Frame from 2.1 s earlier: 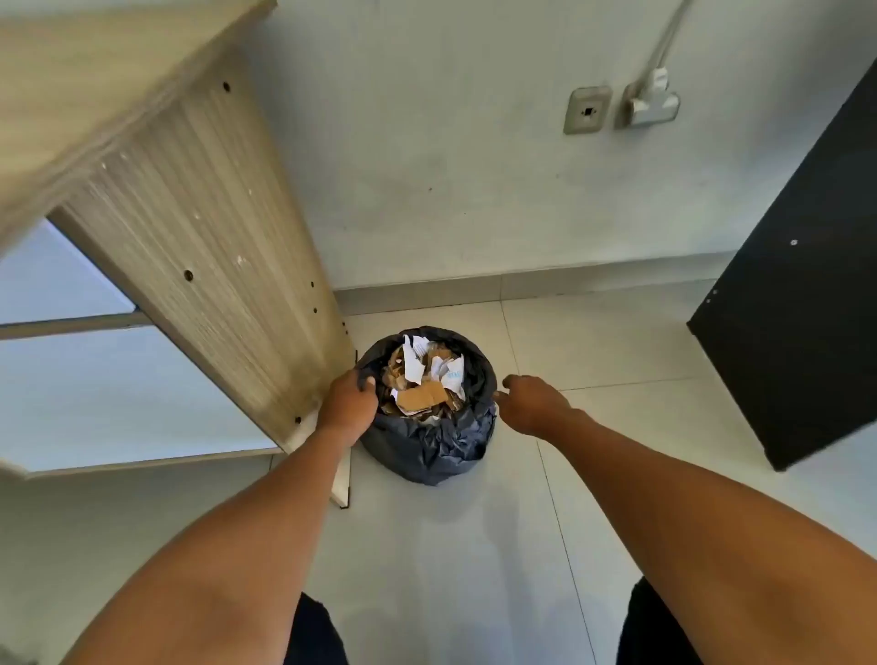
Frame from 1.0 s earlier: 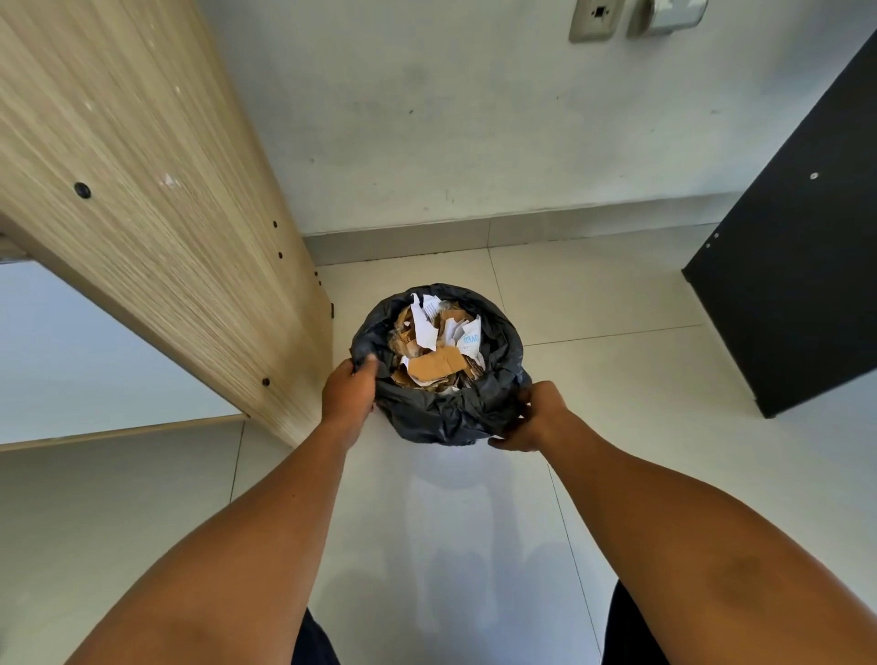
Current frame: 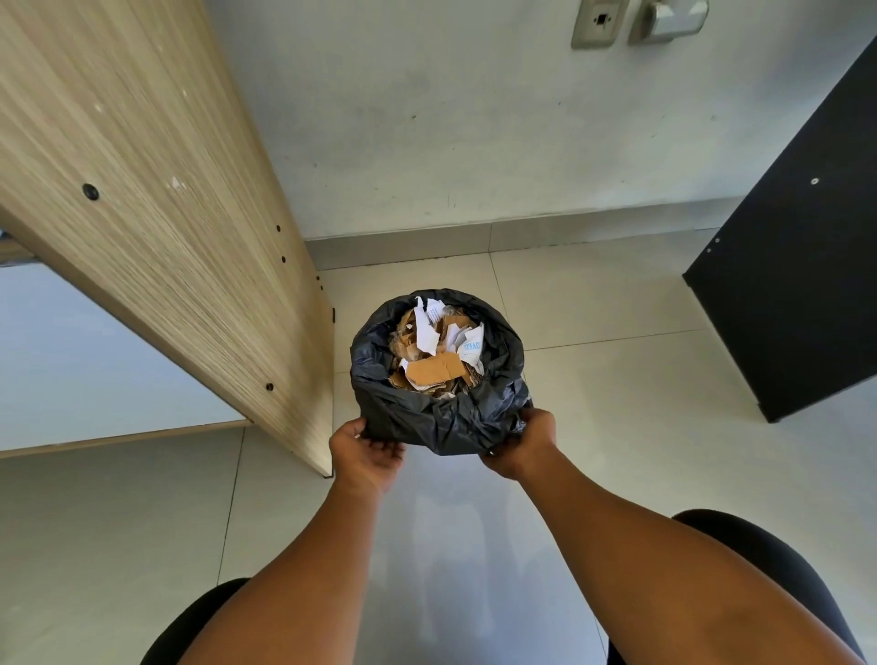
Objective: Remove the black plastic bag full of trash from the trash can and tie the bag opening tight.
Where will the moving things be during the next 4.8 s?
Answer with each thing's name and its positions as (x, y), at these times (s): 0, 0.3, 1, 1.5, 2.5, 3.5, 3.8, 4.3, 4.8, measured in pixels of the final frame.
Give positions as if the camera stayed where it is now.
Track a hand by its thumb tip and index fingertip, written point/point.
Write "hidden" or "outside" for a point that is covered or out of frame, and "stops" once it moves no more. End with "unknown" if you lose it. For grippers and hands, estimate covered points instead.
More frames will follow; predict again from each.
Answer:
filled black trash bag: (438, 372) (437, 368) (435, 360) (432, 352) (441, 394) (448, 369) (451, 379) (456, 371) (459, 369)
left hand: (374, 420)/(390, 416) (380, 391)/(392, 400) (335, 377)/(359, 393) (353, 354)/(368, 370) (368, 373)/(363, 377) (369, 342)/(372, 322) (377, 364)/(370, 351) (341, 341)/(337, 339) (395, 354)/(383, 280)
right hand: (512, 412)/(490, 405) (501, 394)/(489, 393) (525, 370)/(519, 364) (501, 358)/(501, 359) (531, 377)/(520, 370) (554, 340)/(545, 321) (571, 352)/(569, 331) (609, 332)/(619, 339) (601, 330)/(597, 300)

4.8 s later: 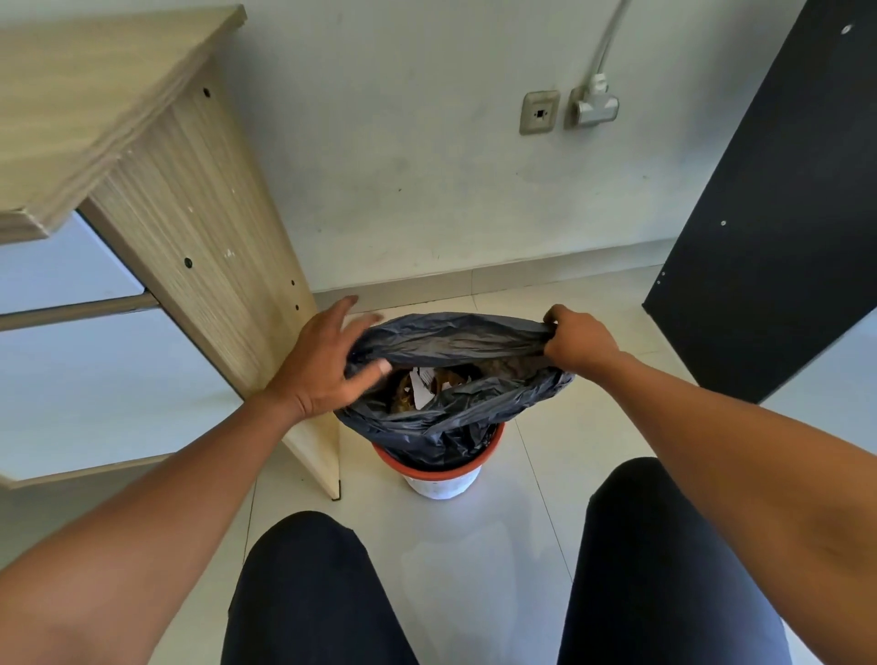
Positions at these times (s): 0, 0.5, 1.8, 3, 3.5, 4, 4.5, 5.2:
filled black trash bag: (444, 385) (443, 394) (435, 406) (451, 402) (443, 413) (446, 420) stops
left hand: (391, 368)/(380, 315) (382, 381)/(377, 380) (407, 392)/(375, 389) (424, 395)/(401, 376) (406, 385)/(415, 380) (459, 425)/(435, 376) (453, 423)/(447, 416) (455, 414)/(446, 398)
right hand: (552, 346)/(549, 324) (538, 355)/(538, 337) (392, 444)/(407, 379) (407, 434)/(393, 399) (428, 442)/(425, 405) (502, 457)/(460, 372) (501, 408)/(508, 397) (453, 374)/(464, 363)

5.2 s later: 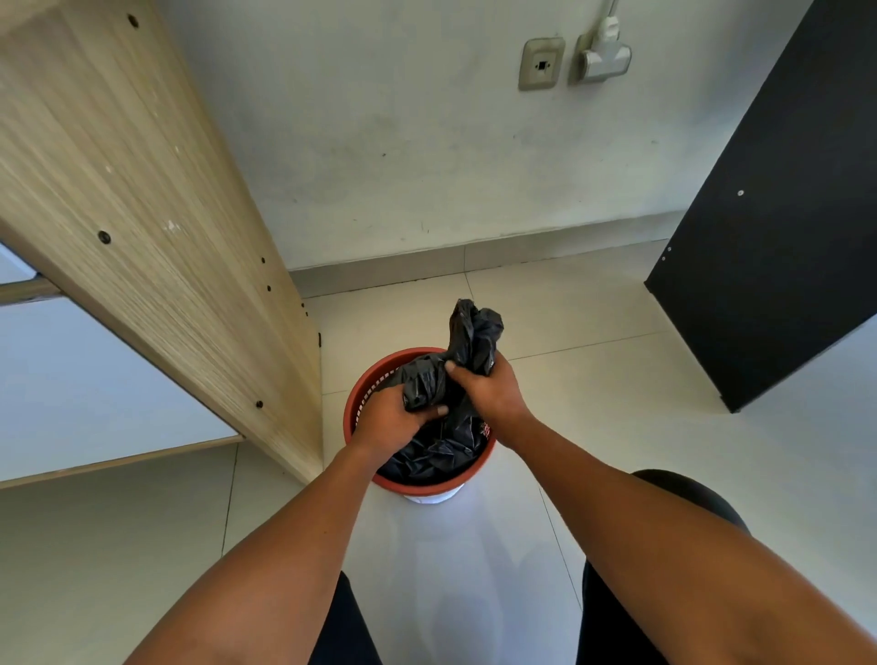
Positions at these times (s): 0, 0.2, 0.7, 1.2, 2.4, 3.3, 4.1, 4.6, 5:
filled black trash bag: (437, 421) (435, 422) (429, 423) (433, 433) (426, 439) (419, 448) (423, 436) stops
left hand: (446, 408)/(436, 389) (444, 400)/(435, 383) (415, 367)/(416, 373) (415, 386)/(423, 391) (417, 403)/(422, 397) (418, 375)/(417, 379) (357, 397)/(358, 386) (432, 437)/(391, 369) (416, 429)/(409, 372)
right hand: (444, 366)/(456, 352) (448, 361)/(450, 343) (448, 344)/(455, 339) (430, 410)/(429, 404) (428, 409)/(420, 390) (426, 405)/(424, 377) (469, 415)/(463, 408) (435, 403)/(439, 374) (419, 461)/(412, 374)

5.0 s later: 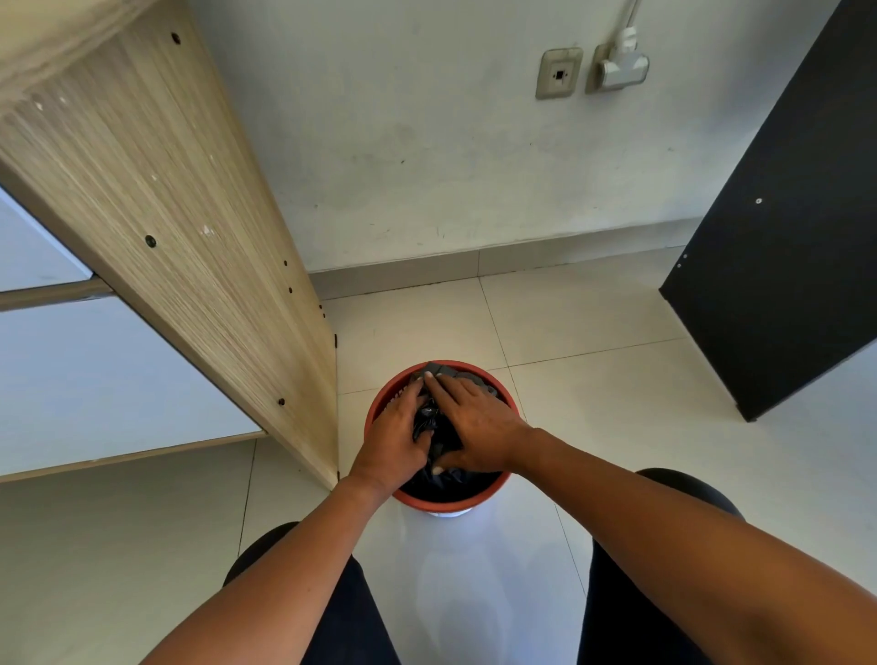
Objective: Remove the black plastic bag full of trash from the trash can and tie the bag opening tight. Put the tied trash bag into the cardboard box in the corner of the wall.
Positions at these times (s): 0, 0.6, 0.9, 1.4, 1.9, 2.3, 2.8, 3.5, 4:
filled black trash bag: (441, 436) (441, 439) (443, 441) (444, 424) (446, 388) (450, 369) (439, 375) (452, 276) hidden
left hand: (432, 430)/(426, 373) (449, 473)/(419, 408) (453, 496)/(402, 390) (452, 479)/(399, 363) (444, 436)/(375, 324) (463, 368)/(425, 249) (434, 284)/(437, 283) (422, 235)/(442, 196) unknown
right hand: (434, 460)/(428, 375) (438, 437)/(426, 401) (438, 427)/(428, 402) (445, 402)/(433, 377) (450, 340)/(435, 310) (449, 305)/(436, 284) (437, 307)/(446, 287) (473, 234)/(454, 192) unknown

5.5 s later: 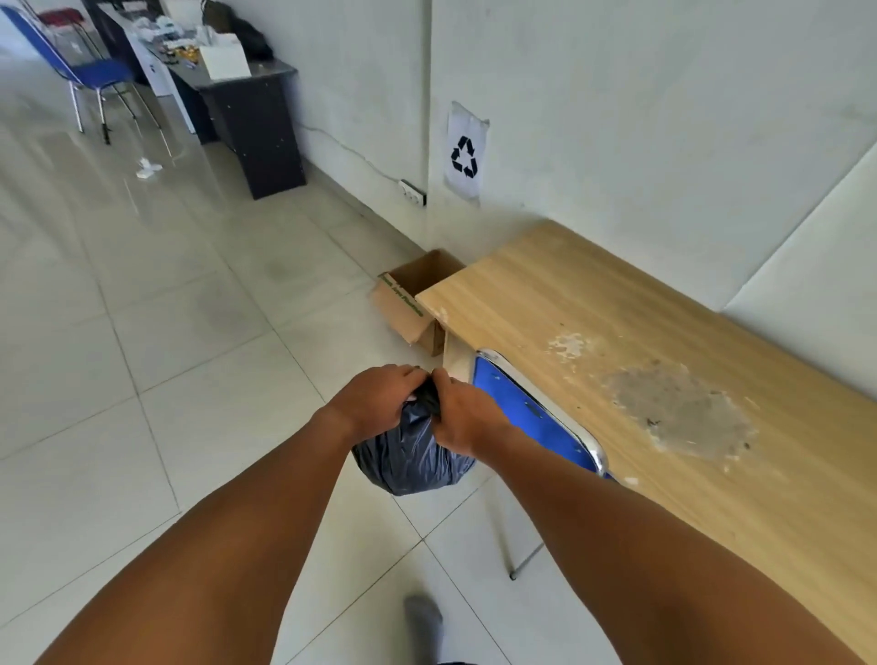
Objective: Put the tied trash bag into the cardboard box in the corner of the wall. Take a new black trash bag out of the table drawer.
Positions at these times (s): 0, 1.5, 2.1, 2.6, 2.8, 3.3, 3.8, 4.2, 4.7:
filled black trash bag: (414, 446) (370, 205) (413, 236) (425, 285) (426, 294) stops
left hand: (412, 396)/(424, 382) (378, 187)/(387, 184) (417, 223)/(427, 222) (424, 279)/(433, 276) (421, 286)/(432, 286) (414, 276)/(429, 264) (397, 206)/(411, 197) (376, 165)/(390, 157) (380, 141)/(397, 140)
right hand: (437, 414)/(433, 385) (380, 192)/(389, 186) (417, 231)/(428, 225) (424, 284)/(436, 277) (422, 294)/(435, 288) (415, 288)/(434, 282) (404, 222)/(427, 219) (377, 179)/(403, 175) (370, 164)/(394, 161)

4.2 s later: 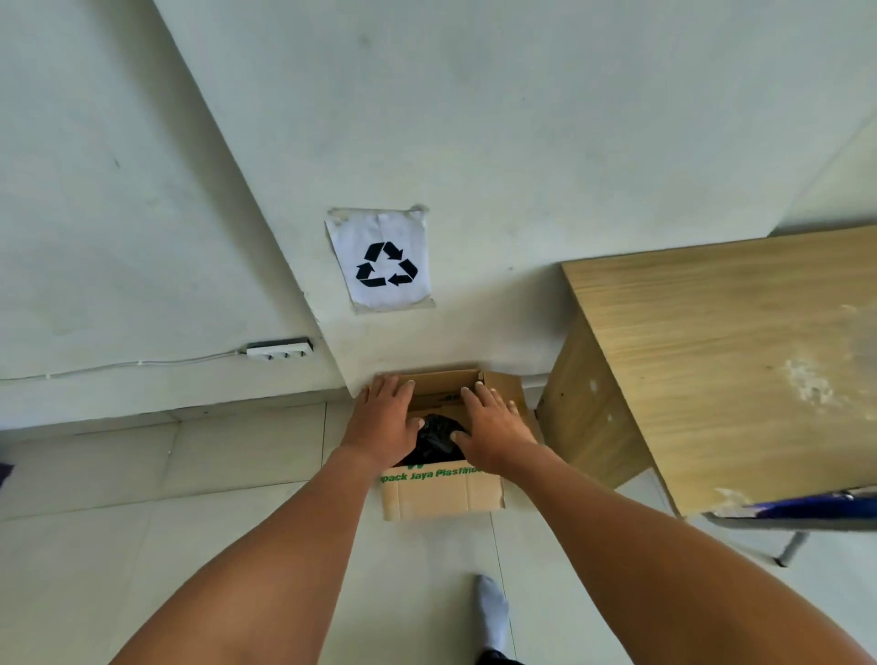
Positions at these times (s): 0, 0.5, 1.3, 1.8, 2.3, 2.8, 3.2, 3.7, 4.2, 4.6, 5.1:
left hand: (419, 414)/(408, 377) (578, 414)/(570, 378) outside outside outside outside outside outside outside outside outside
right hand: (454, 432)/(465, 384) (637, 474)/(641, 422) outside outside outside outside outside outside outside outside outside

